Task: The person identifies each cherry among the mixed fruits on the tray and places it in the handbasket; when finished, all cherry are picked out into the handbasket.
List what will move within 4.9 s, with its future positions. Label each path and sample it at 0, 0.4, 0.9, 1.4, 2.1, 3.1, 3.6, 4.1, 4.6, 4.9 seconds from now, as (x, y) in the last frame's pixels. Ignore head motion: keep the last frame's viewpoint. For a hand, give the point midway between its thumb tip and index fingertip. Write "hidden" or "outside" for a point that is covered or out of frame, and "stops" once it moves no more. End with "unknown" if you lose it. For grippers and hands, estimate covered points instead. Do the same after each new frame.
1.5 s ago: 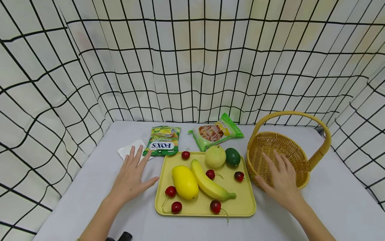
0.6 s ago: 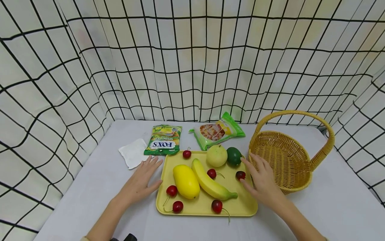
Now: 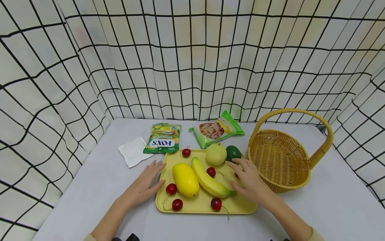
red cherry: (211, 172) (211, 172) (211, 172) (211, 172) (212, 173) (217, 175) (222, 173) (232, 169) (245, 162) (251, 159)
right hand: (220, 171) (214, 170) (208, 172) (205, 172) (204, 172) (209, 175) (214, 174) (224, 169) (237, 163) (243, 161)

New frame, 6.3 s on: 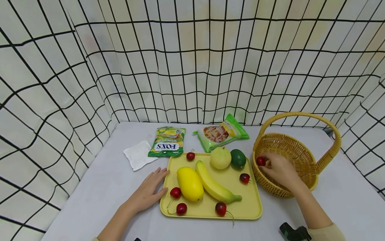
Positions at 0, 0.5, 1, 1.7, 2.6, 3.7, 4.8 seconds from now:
dark red and black cherry: (244, 178) (244, 178) (244, 178) (244, 178) (244, 178) (243, 180) (243, 187)
right hand: (253, 162) (251, 164) (251, 164) (250, 161) (239, 167) (230, 181) (232, 187)

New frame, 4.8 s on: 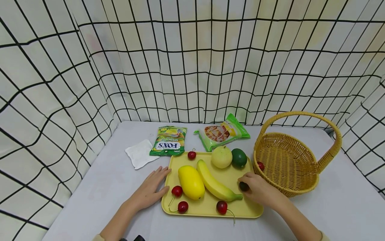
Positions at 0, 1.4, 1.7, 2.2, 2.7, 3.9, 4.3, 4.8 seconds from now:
dark red and black cherry: (244, 186) (245, 173) (250, 169) (257, 164) (263, 160) (264, 158) (263, 160) (261, 160)
right hand: (233, 186) (235, 173) (240, 169) (247, 163) (253, 160) stops

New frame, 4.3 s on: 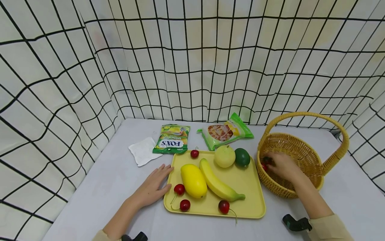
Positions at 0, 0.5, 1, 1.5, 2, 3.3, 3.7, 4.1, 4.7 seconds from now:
right hand: (257, 160) (258, 158) (256, 156) (256, 155) (252, 157) (227, 191) (222, 200) (220, 202) (217, 207)

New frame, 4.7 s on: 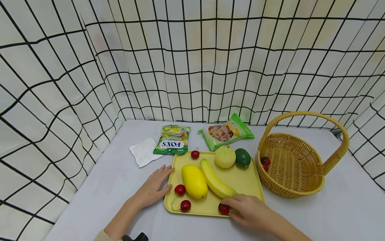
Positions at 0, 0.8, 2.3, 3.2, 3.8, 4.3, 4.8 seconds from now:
red cherry with a dark patch: (224, 208) (224, 207) (239, 190) (263, 169) (267, 166) (268, 169) (267, 170)
right hand: (217, 208) (215, 207) (231, 191) (255, 170) (259, 167) (260, 170) (259, 170)

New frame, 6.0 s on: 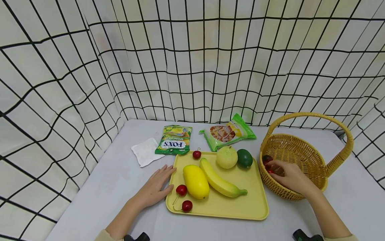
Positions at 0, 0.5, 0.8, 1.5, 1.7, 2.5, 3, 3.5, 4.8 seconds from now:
right hand: (260, 169) (261, 167) (261, 163) (251, 163) (246, 163) (221, 166) (208, 164) (200, 161) (189, 157)

